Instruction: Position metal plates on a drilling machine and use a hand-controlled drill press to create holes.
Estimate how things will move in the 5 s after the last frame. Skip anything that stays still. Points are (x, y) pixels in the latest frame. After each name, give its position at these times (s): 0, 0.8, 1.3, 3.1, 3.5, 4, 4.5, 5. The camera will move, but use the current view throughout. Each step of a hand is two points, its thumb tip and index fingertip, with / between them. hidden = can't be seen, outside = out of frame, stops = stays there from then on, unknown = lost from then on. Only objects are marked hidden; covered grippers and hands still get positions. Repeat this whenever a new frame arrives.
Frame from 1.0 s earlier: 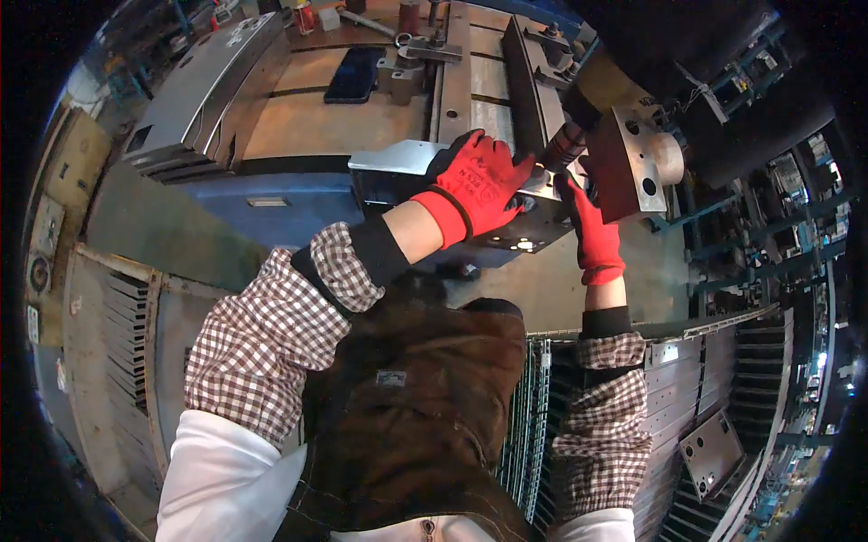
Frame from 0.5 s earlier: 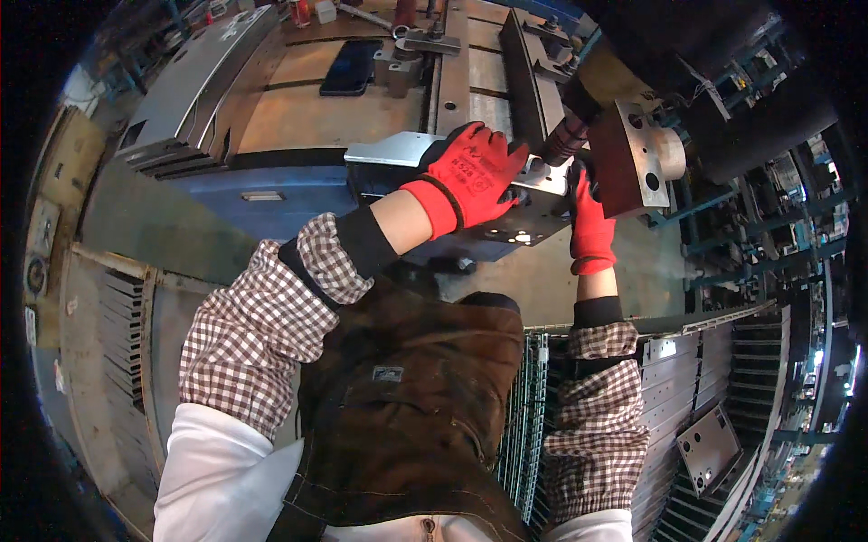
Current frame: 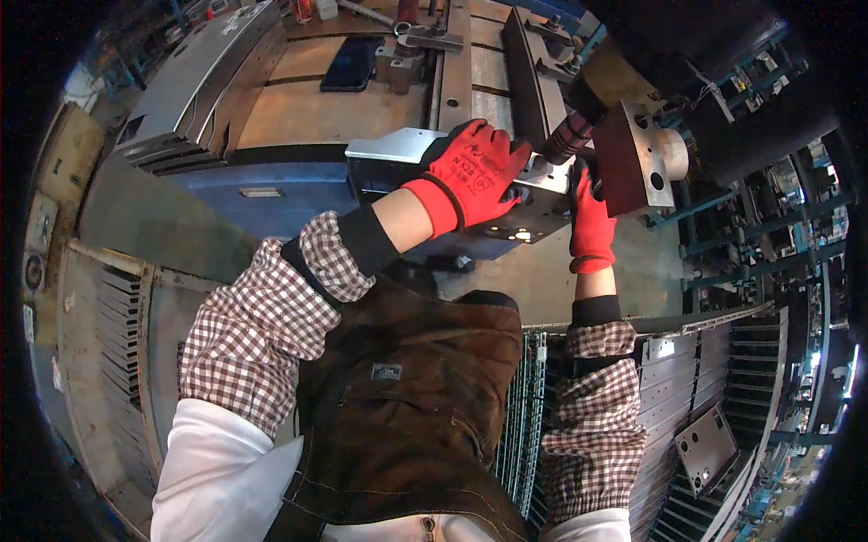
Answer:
folded metal plate with holes: (458, 190) (457, 189) (458, 187) (461, 188) (472, 186) (460, 219) (478, 103) (475, 107)
drill press head with spindle: (648, 68) (648, 68) (648, 68) (676, 1) outside stops
left hand: (507, 196)/(520, 145) (510, 198)/(521, 145) (505, 196)/(512, 145) (508, 195)/(513, 145) (511, 192)/(519, 138) (349, 252)/(358, 229) (371, 70)/(397, 71) (425, 129)/(415, 47)
right hand: (569, 182)/(598, 167) (563, 180)/(596, 167) (680, 184)/(688, 162) unknown

